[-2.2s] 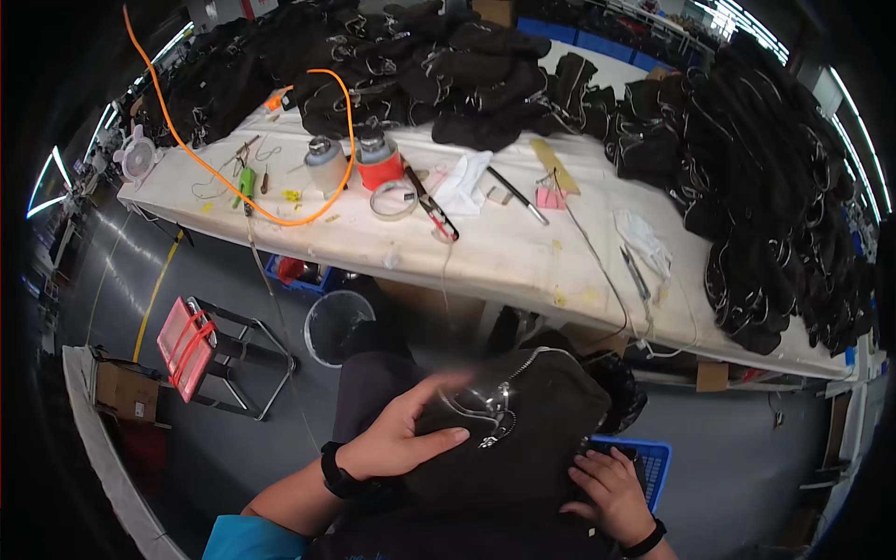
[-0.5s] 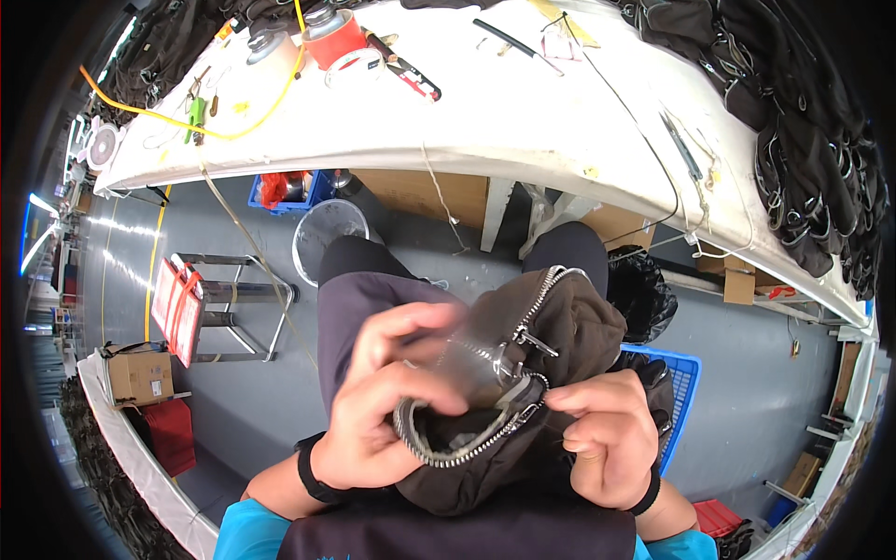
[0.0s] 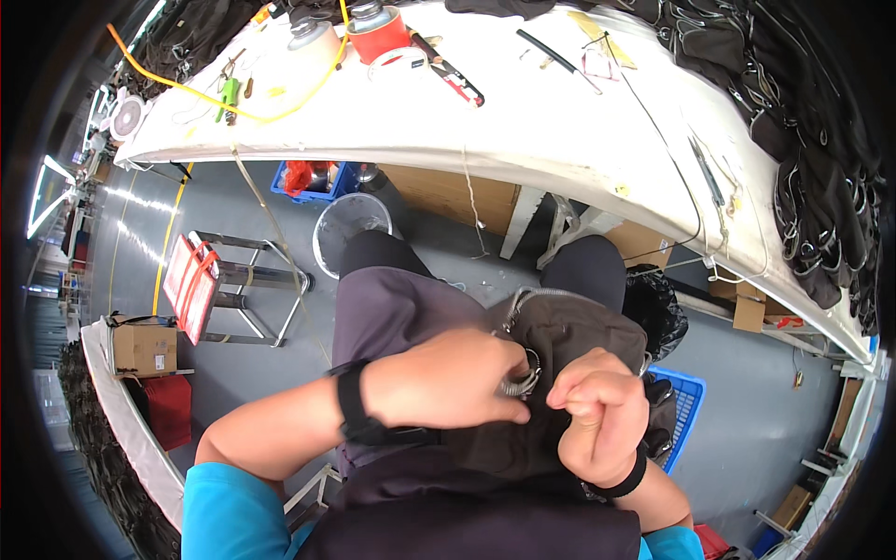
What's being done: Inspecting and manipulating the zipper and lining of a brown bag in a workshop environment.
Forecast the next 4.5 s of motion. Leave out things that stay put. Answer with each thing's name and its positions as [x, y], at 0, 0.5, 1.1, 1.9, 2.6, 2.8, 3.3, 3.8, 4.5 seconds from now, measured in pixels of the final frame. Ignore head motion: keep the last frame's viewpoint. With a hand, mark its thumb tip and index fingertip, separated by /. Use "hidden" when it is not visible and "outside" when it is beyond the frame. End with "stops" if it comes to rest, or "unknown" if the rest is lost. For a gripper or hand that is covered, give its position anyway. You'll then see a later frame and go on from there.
brown zippered bag with plaid lining: [549, 375] [543, 368] [519, 367] [525, 369] [525, 365] [525, 371] [523, 369] [477, 349] [556, 351]
left hand: [521, 414]/[508, 379] [470, 441]/[485, 411] [469, 456]/[481, 424] [476, 454]/[495, 422] [494, 459]/[503, 427] [487, 451]/[502, 419] [478, 417]/[488, 393] [418, 360]/[430, 331] [554, 416]/[565, 341]
right hand: [564, 392]/[570, 393] [726, 346]/[719, 347] [535, 434]/[538, 384] [517, 442]/[524, 386] [521, 451]/[538, 437] [605, 468]/[622, 448] [682, 330]/[686, 311] [502, 530]/[535, 443] [596, 390]/[594, 378]

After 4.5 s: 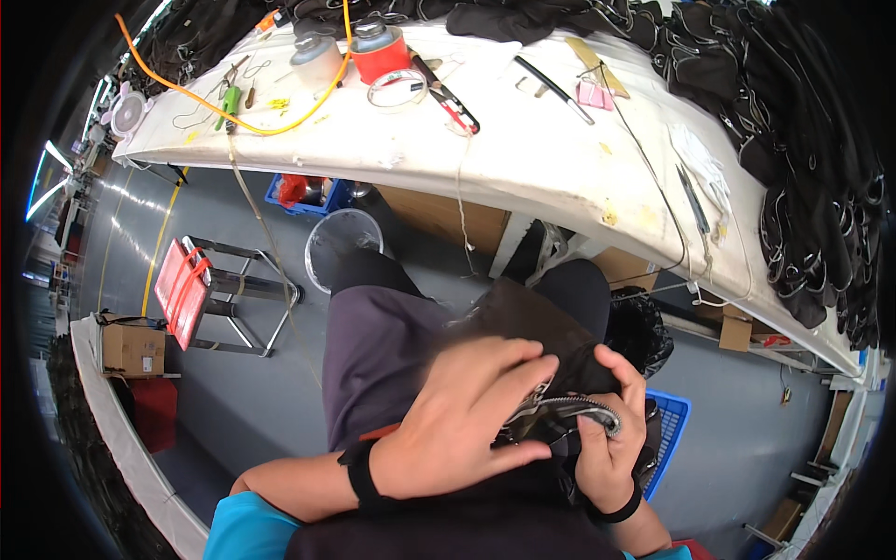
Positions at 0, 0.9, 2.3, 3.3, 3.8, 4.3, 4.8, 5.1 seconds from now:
brown zippered bag with plaid lining: [539, 375] [521, 403] [526, 414] [525, 410] [501, 396] [507, 399] [524, 397] [560, 383]
left hand: [537, 436]/[547, 367] [544, 462]/[552, 440] [532, 434]/[531, 429] [536, 431]/[531, 419] [469, 326]/[466, 330] [380, 164]/[380, 159] [407, 263]/[392, 228] [501, 433]/[562, 358]
right hand: [578, 412]/[575, 400] [569, 431]/[556, 432] [579, 413]/[560, 408] [573, 401]/[556, 400] [581, 390]/[567, 392] [583, 389]/[571, 390] [616, 375]/[591, 383] [652, 329]/[625, 344]

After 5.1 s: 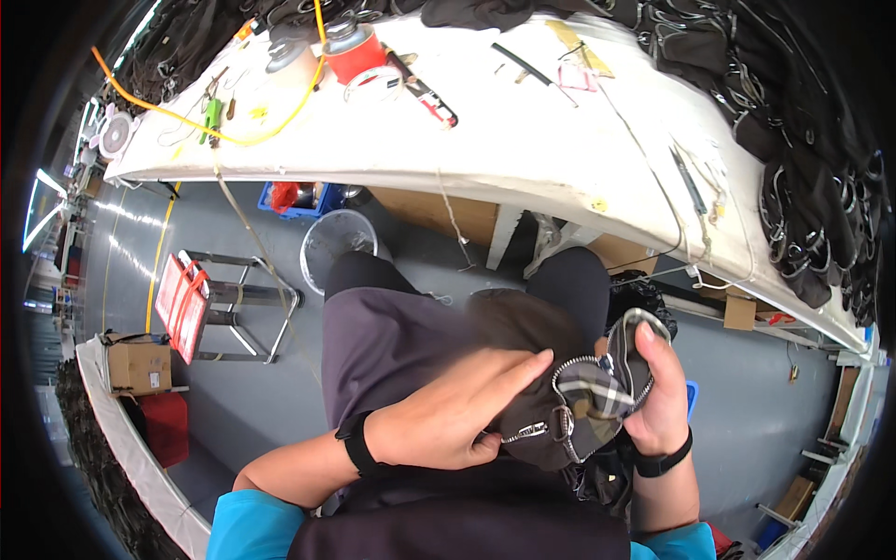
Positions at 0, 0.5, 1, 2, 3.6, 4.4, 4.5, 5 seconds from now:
brown zippered bag with plaid lining: [553, 381] [568, 345] [544, 435] [559, 470] [550, 424] [553, 437] [555, 427] [505, 391]
left hand: [497, 433]/[553, 355] [508, 356]/[529, 293] [531, 415]/[543, 397] [542, 457]/[555, 441] [549, 449]/[541, 434] [545, 443]/[547, 437] [544, 441]/[541, 441] [398, 229]/[399, 246]
right hand: [648, 320]/[620, 337] [540, 433]/[626, 357] [571, 440]/[573, 409] [560, 465]/[551, 436] [569, 453]/[561, 412] [568, 460]/[559, 422] [567, 453]/[558, 415] [588, 418]/[581, 389]

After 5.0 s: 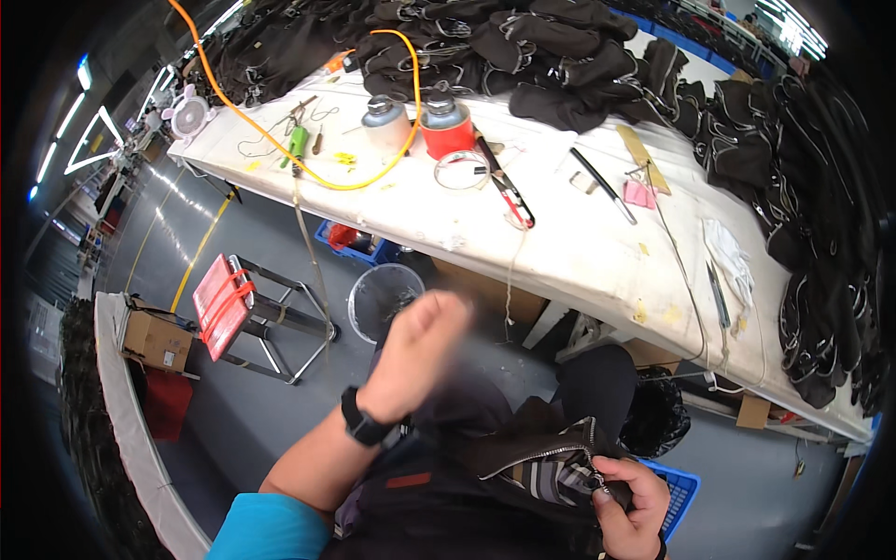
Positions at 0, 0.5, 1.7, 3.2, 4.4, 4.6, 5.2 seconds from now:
brown zippered bag with plaid lining: [535, 459] [542, 455] [583, 442] [582, 513] [561, 485] [584, 494] [583, 483]
left hand: [471, 312]/[468, 326] [430, 260]/[421, 245] [536, 497]/[557, 431] [592, 500]/[589, 494] [545, 458]/[537, 444] [574, 502]/[586, 476] [565, 457]/[560, 448]
right hand: [600, 489]/[598, 465] [597, 482]/[597, 452] [615, 455]/[628, 426] [595, 519]/[586, 508] [611, 495]/[593, 487] [609, 484]/[590, 475] unknown

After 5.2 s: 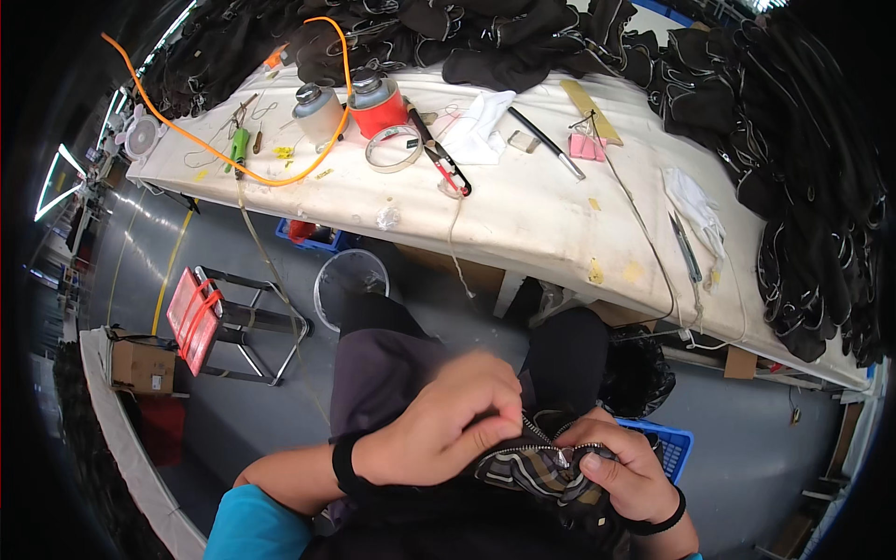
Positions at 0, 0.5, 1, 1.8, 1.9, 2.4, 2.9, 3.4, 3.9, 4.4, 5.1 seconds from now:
brown zippered bag with plaid lining: [543, 465] [551, 466] [514, 448] [561, 413] [572, 415] [549, 439] [525, 448] [537, 489] [547, 483] [543, 485] [539, 480]
left hand: [521, 438]/[514, 428] [536, 438]/[540, 432] [378, 213]/[372, 212] [487, 451]/[474, 362] [490, 444]/[483, 366] [496, 491]/[488, 427] [507, 499]/[521, 455] [537, 473]/[533, 466] [526, 494]/[535, 470] [503, 484]/[504, 475] [499, 499]/[513, 477]

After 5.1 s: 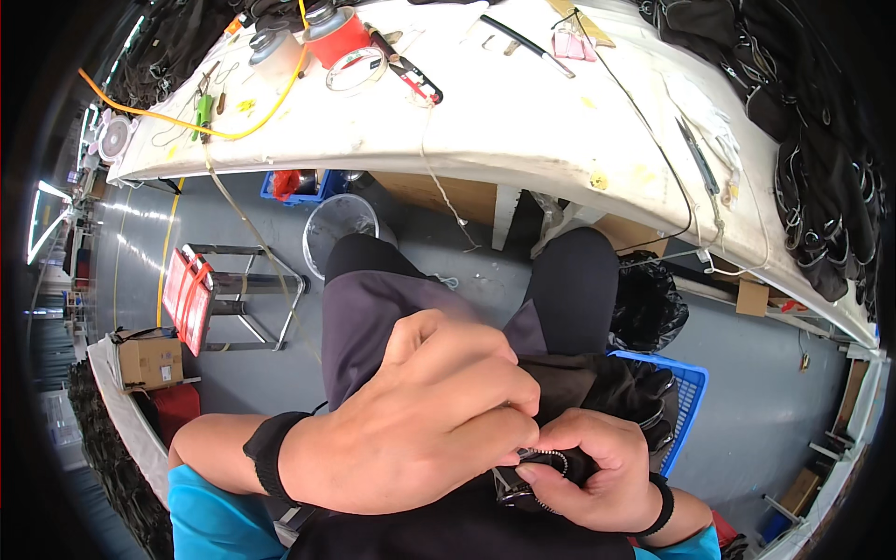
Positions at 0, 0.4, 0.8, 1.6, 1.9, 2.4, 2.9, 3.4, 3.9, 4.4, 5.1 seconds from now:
brown zippered bag with plaid lining: [546, 437] [556, 440] [556, 440] [533, 419] [531, 416] [576, 356] [604, 346] [563, 416] [528, 492] [515, 487] [474, 398]
left hand: [499, 463]/[513, 437] [505, 460]/[512, 449] [521, 455]/[527, 443] [341, 164]/[334, 168] [342, 156]/[327, 139] [514, 471]/[553, 439] [542, 434]/[593, 395] [631, 466]/[706, 429] [485, 536]/[537, 520] [433, 508]/[464, 493] [491, 435]/[512, 397]
right hand: [521, 468]/[529, 446] [516, 469]/[530, 447] [522, 468]/[535, 443] [542, 440]/[539, 430] [547, 431]/[548, 415] [550, 436]/[592, 426] [533, 449]/[525, 454] outside [471, 463]/[480, 421] [433, 434]/[483, 421] [498, 336]/[480, 337]

